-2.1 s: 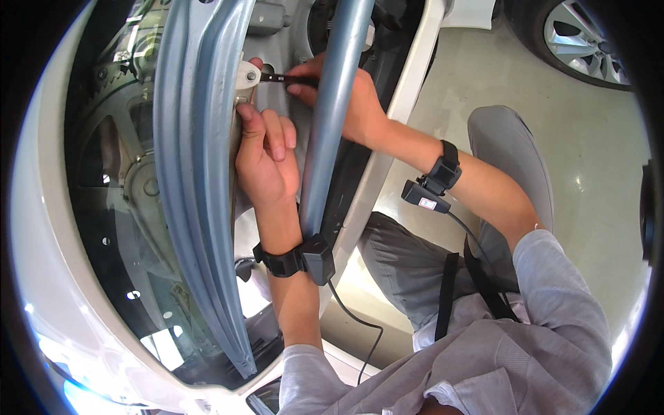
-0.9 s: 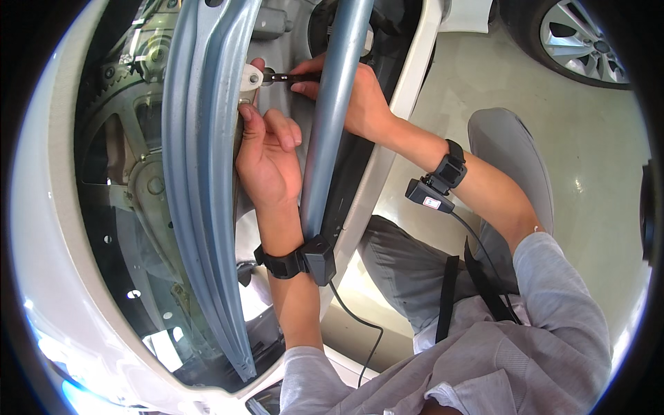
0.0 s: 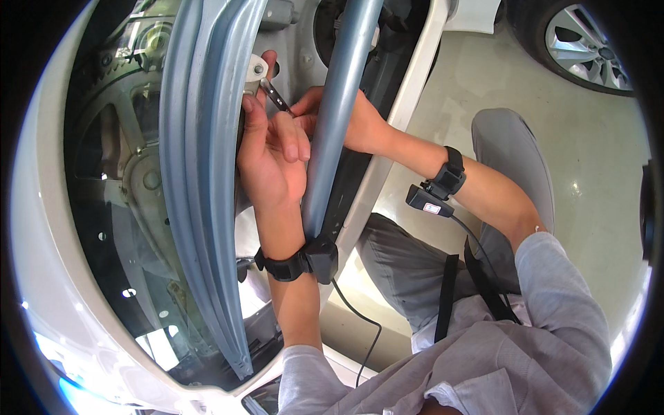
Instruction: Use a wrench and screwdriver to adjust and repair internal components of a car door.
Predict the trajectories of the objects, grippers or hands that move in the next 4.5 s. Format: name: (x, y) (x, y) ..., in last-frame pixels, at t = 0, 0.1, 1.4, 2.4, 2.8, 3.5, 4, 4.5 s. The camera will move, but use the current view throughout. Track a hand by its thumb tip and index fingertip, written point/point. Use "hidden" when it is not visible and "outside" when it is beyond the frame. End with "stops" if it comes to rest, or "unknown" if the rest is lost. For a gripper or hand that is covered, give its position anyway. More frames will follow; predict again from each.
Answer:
metal ring wrench: (283, 106) (282, 107) hidden (393, 102) (369, 99) (290, 102) (290, 100) (287, 88)
left hand: (241, 100)/(262, 62) (238, 104)/(260, 66) (277, 90)/(284, 73) (268, 75)/(280, 56) (278, 71)/(292, 52) (232, 125)/(235, 107) (227, 116)/(240, 77) (223, 127)/(228, 78)
right hand: (298, 124)/(297, 113) (298, 127)/(296, 116) (330, 89)/(338, 87) (372, 82)/(368, 80) (360, 88)/(358, 99) (320, 121)/(299, 110) (318, 120)/(301, 110) (318, 106)/(306, 86)

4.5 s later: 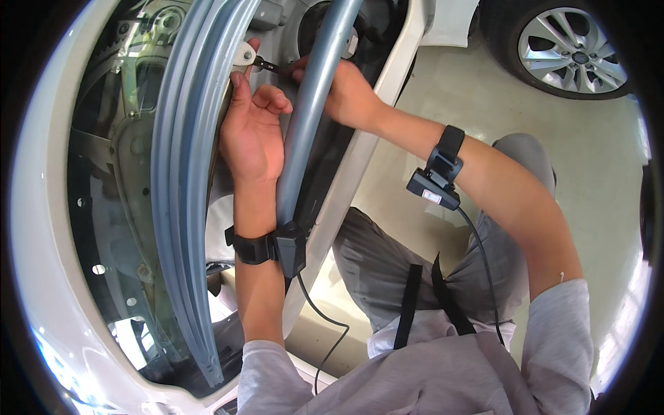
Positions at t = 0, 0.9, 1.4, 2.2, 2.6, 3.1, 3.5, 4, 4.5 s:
metal ring wrench: (284, 71) (297, 62) (271, 91) (298, 50) (290, 67) (286, 77) (272, 106) (290, 91) (293, 85)
left hand: (237, 76)/(245, 47) (237, 78)/(253, 47) (242, 77)/(255, 47) (237, 79)/(253, 53) (235, 84)/(244, 58) (230, 84)/(247, 61) (236, 85)/(254, 67) (243, 92)/(254, 65) (228, 92)/(244, 74)
right hand: (307, 88)/(299, 71) (312, 83)/(311, 69) (297, 129)/(284, 115) (340, 60)/(329, 51) (320, 78)/(308, 65) (310, 91)/(304, 78) (302, 144)/(287, 138) (318, 126)/(310, 119) (321, 111)/(318, 104)

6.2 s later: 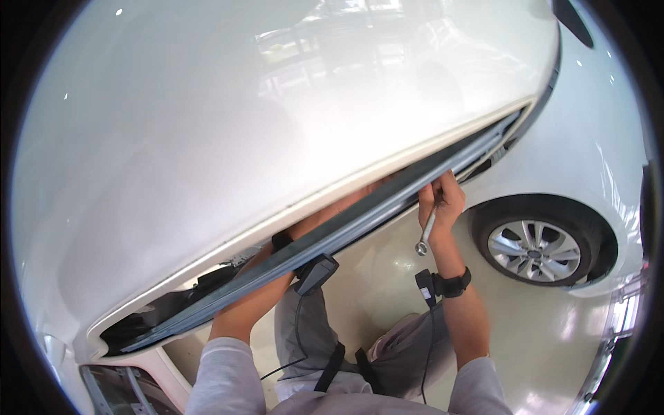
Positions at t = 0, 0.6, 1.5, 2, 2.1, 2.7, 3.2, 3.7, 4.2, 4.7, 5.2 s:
metal ring wrench: (430, 222) (423, 215) (416, 228) (432, 226) (431, 223) (416, 219) (393, 208) (379, 199) (375, 199) (375, 201) (379, 204)
left hand: (380, 182)/(380, 183) (379, 180)/(381, 181) (368, 174)/(374, 172) (357, 170)/(364, 167) (355, 170)/(362, 167) (365, 173)/(373, 168) (389, 163)/(403, 159) (369, 139)/(389, 143) (371, 144)/(389, 147) (368, 145)/(383, 149) (363, 143)/(384, 144)
right hand: (423, 174)/(429, 168) (422, 170)/(432, 167) (421, 175)/(429, 176) (423, 177)/(429, 181) (423, 175)/(429, 179) (423, 174)/(417, 166) (414, 169)/(419, 159) (396, 163)/(408, 161) (391, 163)/(406, 160) (392, 161)/(409, 164) (394, 162)/(409, 166)

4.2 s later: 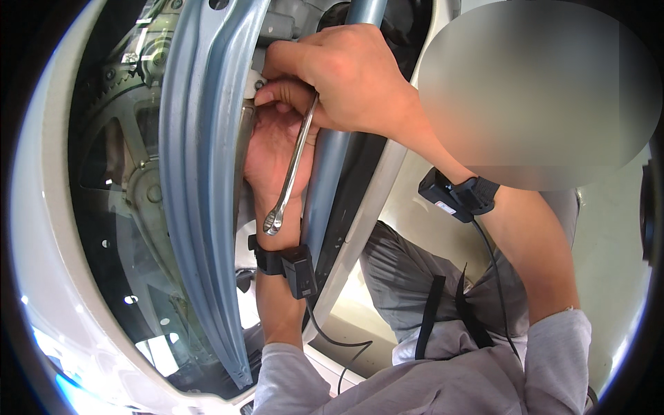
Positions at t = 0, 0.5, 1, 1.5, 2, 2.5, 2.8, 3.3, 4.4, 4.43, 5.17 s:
metal ring wrench: (298, 154) (301, 153) (304, 156) (306, 155) (305, 154) (309, 154) (307, 153) (307, 155) (310, 154) (311, 154) (346, 146)
left hand: (243, 107)/(258, 90) (247, 109)/(261, 95) (241, 112)/(257, 90) (243, 109)/(260, 90) (245, 114)/(260, 97) (246, 115)/(262, 96) (247, 114)/(264, 95) (245, 114)/(262, 95) (245, 114)/(264, 95) (247, 113)/(266, 94) (282, 113)/(299, 95)
right hand: (275, 102)/(291, 77) (277, 98)/(298, 77) (273, 100)/(298, 80) (276, 98)/(300, 81) (276, 98)/(299, 81) (288, 101)/(302, 82) (283, 106)/(296, 83) (281, 104)/(296, 83) (289, 99)/(300, 82) (290, 99)/(300, 82) (306, 98)/(305, 80)

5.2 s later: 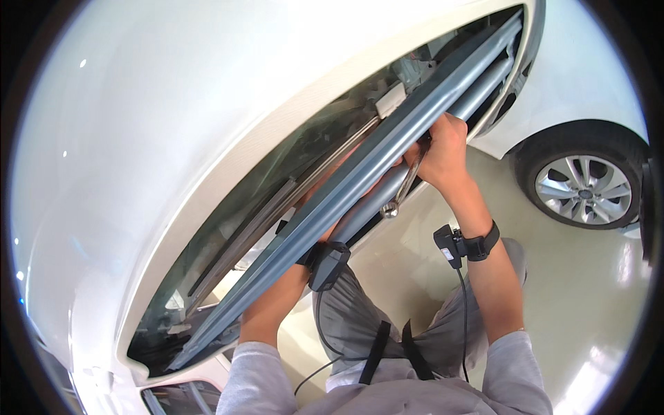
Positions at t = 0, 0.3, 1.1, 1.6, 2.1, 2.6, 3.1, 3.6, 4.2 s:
metal ring wrench: (409, 178) (420, 171) (503, 164) (418, 172) (401, 168) (337, 141) (328, 133) (342, 130) (312, 152)
left hand: (380, 129)/(397, 125) (376, 128)/(389, 125) (388, 148)/(396, 145) (364, 142)/(376, 120) (317, 132)/(330, 107) (296, 130)/(303, 102) (299, 132)/(299, 103) (314, 129)/(315, 94) (296, 130)/(295, 99)
right hand: (400, 130)/(410, 119) (409, 129)/(413, 120) (488, 133)/(466, 138) (431, 178)/(411, 188) (416, 175)/(424, 178) (354, 153)/(348, 142) (338, 141)/(335, 133) (353, 140)/(353, 132) (309, 170)/(308, 161)

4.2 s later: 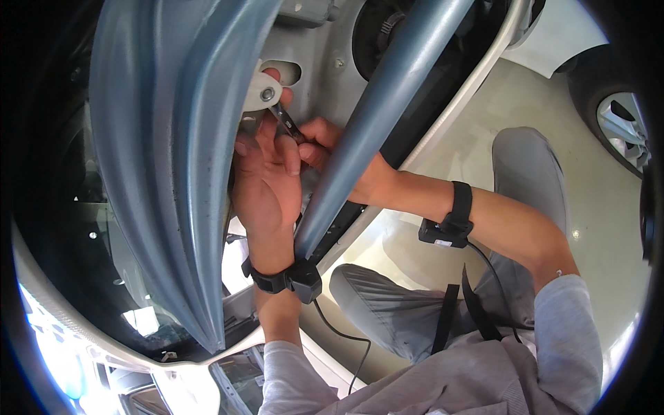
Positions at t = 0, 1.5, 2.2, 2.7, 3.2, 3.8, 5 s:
metal ring wrench: (295, 132) (298, 124) (309, 101) (320, 90) (293, 123) (317, 83) (286, 127)
left hand: (226, 146)/(232, 84) (213, 142)/(248, 65) (221, 147)/(241, 63) (218, 150)/(240, 63) (212, 155)/(247, 62) (224, 131)/(243, 61) (203, 136)/(237, 71)
right hand: (297, 157)/(295, 144) (314, 152)/(309, 136) (327, 137)/(326, 113) (339, 126)/(336, 100) (312, 149)/(307, 131) (339, 112)/(338, 89) (298, 144)/(294, 137)

